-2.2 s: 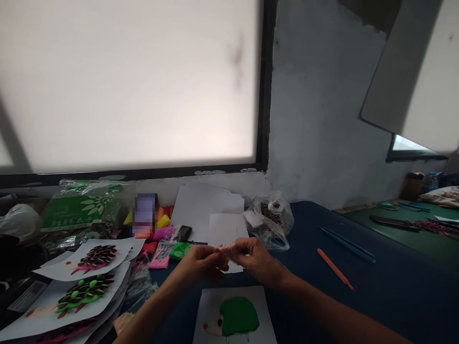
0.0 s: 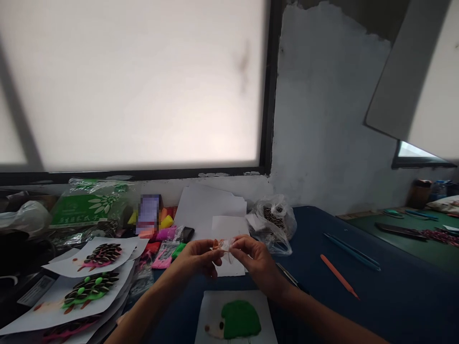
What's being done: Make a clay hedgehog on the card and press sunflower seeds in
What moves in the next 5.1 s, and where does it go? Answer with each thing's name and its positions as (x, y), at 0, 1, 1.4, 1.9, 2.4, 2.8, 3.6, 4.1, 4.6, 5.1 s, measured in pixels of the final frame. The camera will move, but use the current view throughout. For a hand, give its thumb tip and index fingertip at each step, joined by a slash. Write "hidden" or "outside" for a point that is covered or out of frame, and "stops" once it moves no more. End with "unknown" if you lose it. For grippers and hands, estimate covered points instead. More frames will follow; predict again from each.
small clear bag of brown clay: (222, 247) (195, 251) (194, 258) stops
small brown clay leg piece: hidden (232, 259) (249, 264) (250, 289) (252, 290) (257, 295) (257, 287) (258, 290) (259, 292) (257, 299)
left hand: (227, 248)/(223, 254) (215, 268)/(220, 269) (214, 287)/(217, 288) (204, 292)/(208, 297) (250, 276)/(246, 294) (268, 285)/(261, 312) (269, 293)/(253, 298) (263, 269)/(275, 306) (274, 294)/(272, 315) (266, 307)/(265, 325)
right hand: (230, 246)/(231, 255) (229, 253)/(232, 258) (244, 260)/(257, 283) (249, 290)/(247, 294) (250, 289)/(254, 295) (253, 296)/(258, 288) (256, 281)/(257, 287) (252, 292)/(255, 282) (254, 292)/(254, 277) (255, 303)/(250, 303)

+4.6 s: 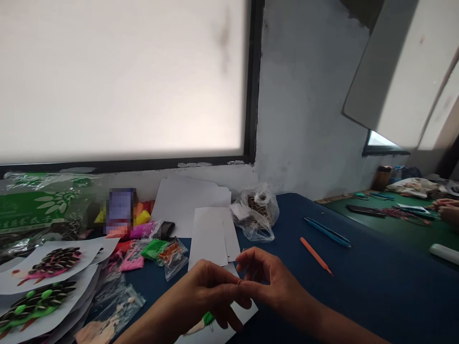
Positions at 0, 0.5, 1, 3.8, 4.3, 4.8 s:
small brown clay leg piece: (240, 282) (237, 290) (232, 303) hidden hidden hidden
left hand: (253, 284)/(253, 303) (246, 296)/(246, 314) (196, 270)/(199, 271) (191, 285)/(202, 286) stops
right hand: (234, 283)/(236, 266) (235, 294)/(230, 295) (238, 298)/(233, 309) unknown

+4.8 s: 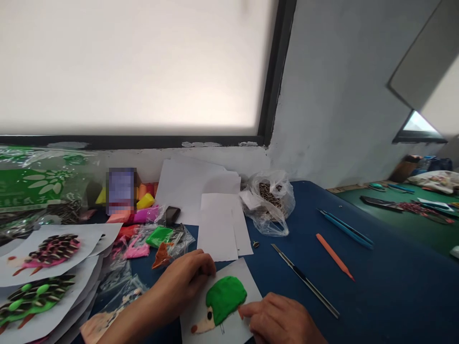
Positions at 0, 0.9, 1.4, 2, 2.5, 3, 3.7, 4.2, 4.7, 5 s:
small clear bag of brown clay: (169, 251) (180, 267) (176, 247) (259, 303) (260, 308) (263, 318) (239, 286) (236, 284) (237, 300) (238, 301)
left hand: (200, 278)/(212, 280) (185, 249)/(194, 248) (165, 250)/(178, 240) (252, 300)/(251, 282) (262, 285)/(245, 294) (266, 295)/(248, 302) (232, 250)/(226, 257) (232, 252)/(227, 261) (241, 259)/(230, 267) (241, 261)/(230, 269)

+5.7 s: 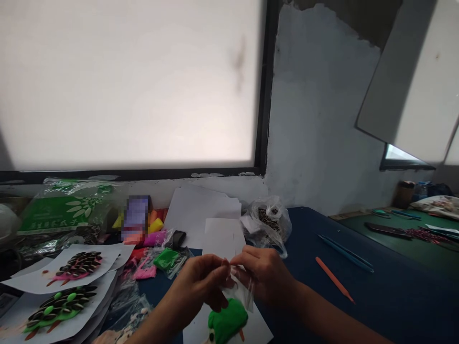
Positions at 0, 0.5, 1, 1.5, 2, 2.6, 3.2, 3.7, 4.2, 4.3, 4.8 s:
small clear bag of brown clay: (237, 284) (237, 285) (232, 284) (225, 270) (224, 271) (222, 270) (220, 271) (219, 269) (219, 274) stops
left hand: (235, 261)/(229, 275) (234, 265)/(226, 277) (232, 257)/(216, 279) (224, 251)/(221, 260) (233, 277)/(227, 257) (231, 281)/(226, 257) (227, 269)/(221, 265) (227, 271)/(222, 263) (225, 284)/(222, 263) (226, 280)/(222, 263) (227, 277)/(221, 261)
right hand: (234, 266)/(229, 270) (234, 267)/(223, 267) (231, 268)/(230, 272) (233, 261)/(232, 268) (234, 261)/(229, 276) (221, 279)/(219, 285) (226, 277)/(221, 286) (225, 278)/(221, 286) (222, 278)/(217, 288) (220, 283)/(214, 289) (222, 280)/(223, 288)

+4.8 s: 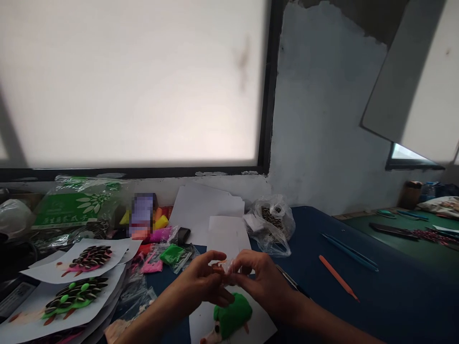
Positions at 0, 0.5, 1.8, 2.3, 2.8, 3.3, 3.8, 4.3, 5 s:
small clear bag of brown clay: (224, 269) (226, 272) (228, 273) (210, 257) (194, 260) (180, 263) stops
small brown clay leg piece: hidden hidden hidden (230, 260) (226, 259) (225, 261) (251, 274) (243, 275) (247, 286)
left hand: (233, 272)/(226, 257) (224, 285)/(228, 261) (243, 268)/(231, 277) (208, 253)/(209, 252) (212, 255)/(216, 248) (227, 256)/(223, 266) (236, 258)/(237, 275) (237, 257)/(242, 269) (259, 278)/(245, 319)
right hand: (227, 275)/(228, 283) (228, 271)/(224, 284) (225, 277)/(227, 282) (230, 257)/(229, 265) (232, 262)/(222, 262) (237, 274)/(223, 263) (246, 268)/(255, 281) (247, 266)/(255, 289) (243, 291)/(237, 293)

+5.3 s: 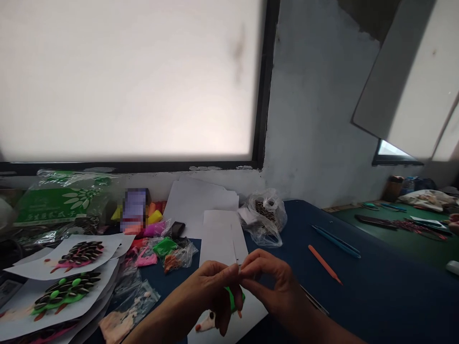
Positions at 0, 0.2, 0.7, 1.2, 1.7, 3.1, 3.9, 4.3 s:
small brown clay leg piece: (240, 275) (242, 284) (225, 318) (220, 322) stops
left hand: (248, 261)/(243, 304) (225, 255)/(223, 266) (197, 286)/(206, 281) stops
right hand: (238, 278)/(238, 285) (240, 283)/(241, 292) (229, 309)/(228, 326) (225, 311)/(226, 330) (227, 315)/(227, 332) (229, 322)/(222, 327) (234, 330)/(225, 333) (233, 338)/(223, 328)

